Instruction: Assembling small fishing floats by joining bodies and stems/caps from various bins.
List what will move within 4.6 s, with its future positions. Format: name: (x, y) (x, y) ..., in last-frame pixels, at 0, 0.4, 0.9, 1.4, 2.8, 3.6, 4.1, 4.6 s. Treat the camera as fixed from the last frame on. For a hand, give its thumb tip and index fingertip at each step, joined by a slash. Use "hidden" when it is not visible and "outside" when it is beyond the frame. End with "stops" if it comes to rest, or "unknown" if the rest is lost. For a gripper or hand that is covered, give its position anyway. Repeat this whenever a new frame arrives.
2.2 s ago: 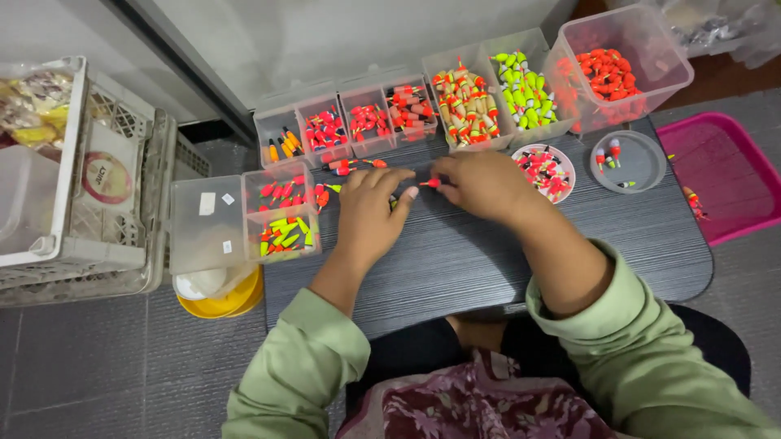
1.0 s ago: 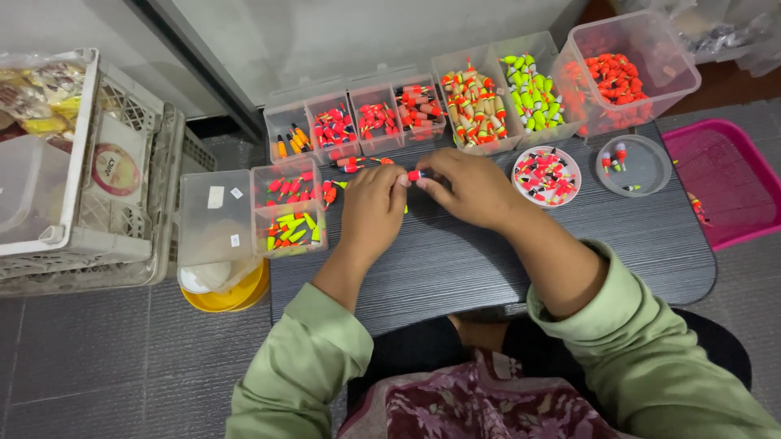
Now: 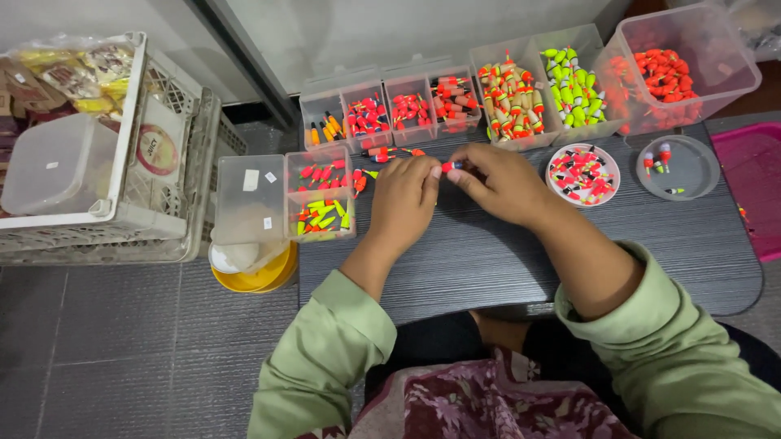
red float with dark tip: (382, 159) (382, 159) (382, 159) (377, 154) (457, 178) stops
left hand: (438, 168)/(442, 170) (443, 173)/(444, 177) (434, 171)/(419, 157) (464, 221)/(462, 212) (453, 173)/(450, 173) (460, 178)/(455, 170) (454, 173)/(453, 168) (454, 174)/(456, 176)
right hand: (452, 172)/(451, 166) (453, 165)/(459, 176) (441, 135)/(446, 151) (381, 153)/(379, 150) (469, 169)/(460, 162) (471, 163)/(461, 154) stops

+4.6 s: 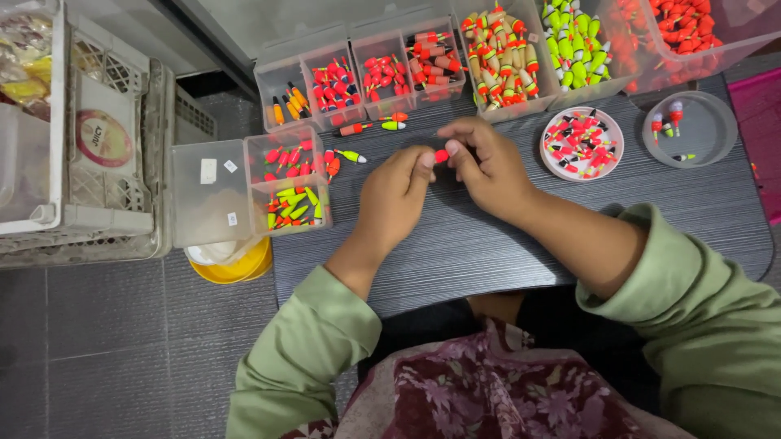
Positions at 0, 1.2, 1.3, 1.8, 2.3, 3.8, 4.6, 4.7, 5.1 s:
neon yellow float with white end: (353, 156) (349, 155) (350, 152) (436, 159) stops
left hand: (434, 156)/(437, 156) (440, 188)/(438, 183) (439, 187)/(435, 184) (418, 154)/(424, 163) stops
right hand: (454, 140)/(442, 131) (349, 165)/(356, 149) (351, 159)/(356, 146) (436, 166)/(434, 150) (445, 154)/(445, 156) (445, 153)/(446, 154) (445, 152)/(444, 154) (442, 160)/(444, 152) (441, 161)/(441, 151)

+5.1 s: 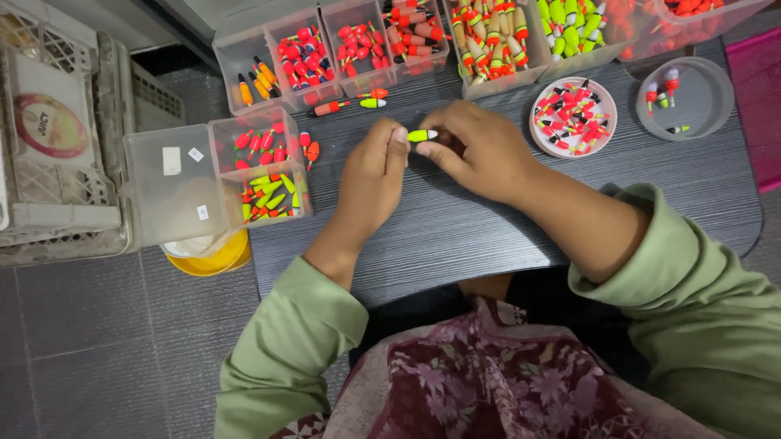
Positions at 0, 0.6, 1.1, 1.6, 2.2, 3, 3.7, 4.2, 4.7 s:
orange oval float: (378, 93) (378, 93) (371, 99) (416, 143) (417, 142) (424, 140) (428, 140) (429, 147) (425, 148)
left hand: (398, 129)/(406, 147) (416, 153)/(424, 152) (438, 200)/(431, 200) (389, 142)/(397, 147) (400, 139)/(407, 149) (406, 134)/(409, 155) (407, 133)/(406, 167) stops
right hand: (424, 142)/(424, 130) (536, 34)/outside (384, 109)/(373, 86) (416, 151)/(413, 131) (416, 151)/(418, 130) (420, 147)/(419, 129) (432, 148)/(431, 129) (431, 150)/(430, 144) (433, 147)/(435, 151)

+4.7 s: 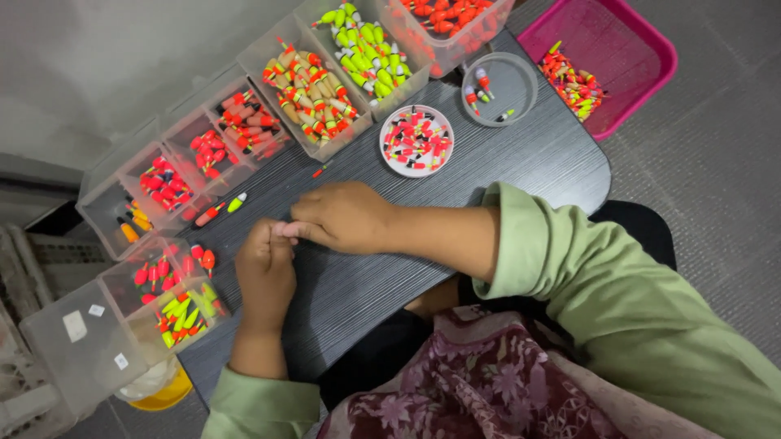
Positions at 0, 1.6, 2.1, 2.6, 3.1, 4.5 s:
orange oval float: (207, 260) (207, 260) (210, 264) (307, 199) (298, 212) (292, 209)
left hand: (276, 218)/(292, 242) (313, 244)/(320, 238) (332, 256)/(325, 247) (261, 227)/(276, 226) (274, 221)/(286, 226) (269, 224)/(287, 234)
right hand: (287, 229)/(301, 225) (340, 98)/(352, 70) (214, 273)/(197, 264) (303, 211)/(300, 197) (288, 216)/(293, 208) (286, 221)/(284, 209)

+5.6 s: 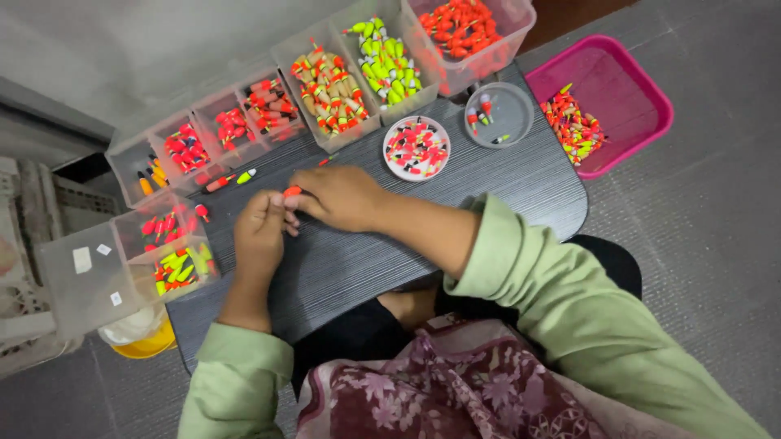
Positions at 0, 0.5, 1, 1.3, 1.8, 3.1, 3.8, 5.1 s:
orange oval float: (293, 193) (361, 68) hidden hidden hidden hidden hidden hidden
long salmon float with black tip: (218, 184) (218, 184) (269, 179) (296, 177) (305, 182) (301, 177) (301, 177) (314, 171)
left hand: (274, 195)/(290, 207) (257, 191)/(257, 183) (231, 206)/(222, 183) (304, 192)/(294, 181) (311, 195)/(300, 186) (302, 188)/(303, 177) (300, 188)/(301, 177) (299, 190)/(292, 176)
right hand: (288, 201)/(296, 192) (376, 68)/(344, 83) (365, 81)/(350, 86) (309, 182)/(307, 174) (314, 178)/(321, 185) (314, 171)/(319, 180) (315, 174)/(320, 184) (312, 174)/(319, 189)

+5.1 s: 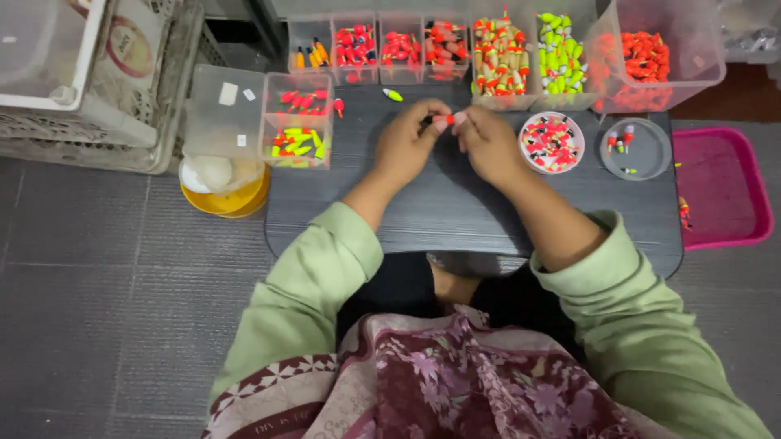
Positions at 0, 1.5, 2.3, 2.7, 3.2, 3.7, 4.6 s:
round red float: (338, 105) (434, 120) (439, 118) stops
left hand: (445, 122)/(445, 107) (425, 99)/(432, 104) (432, 109)/(436, 116) (429, 107)/(437, 115) (430, 108)/(438, 114) (431, 109)/(435, 113) (439, 113)/(442, 112)
right hand: (462, 114)/(456, 131) (431, 124)/(432, 119) (449, 113)/(445, 124) stops

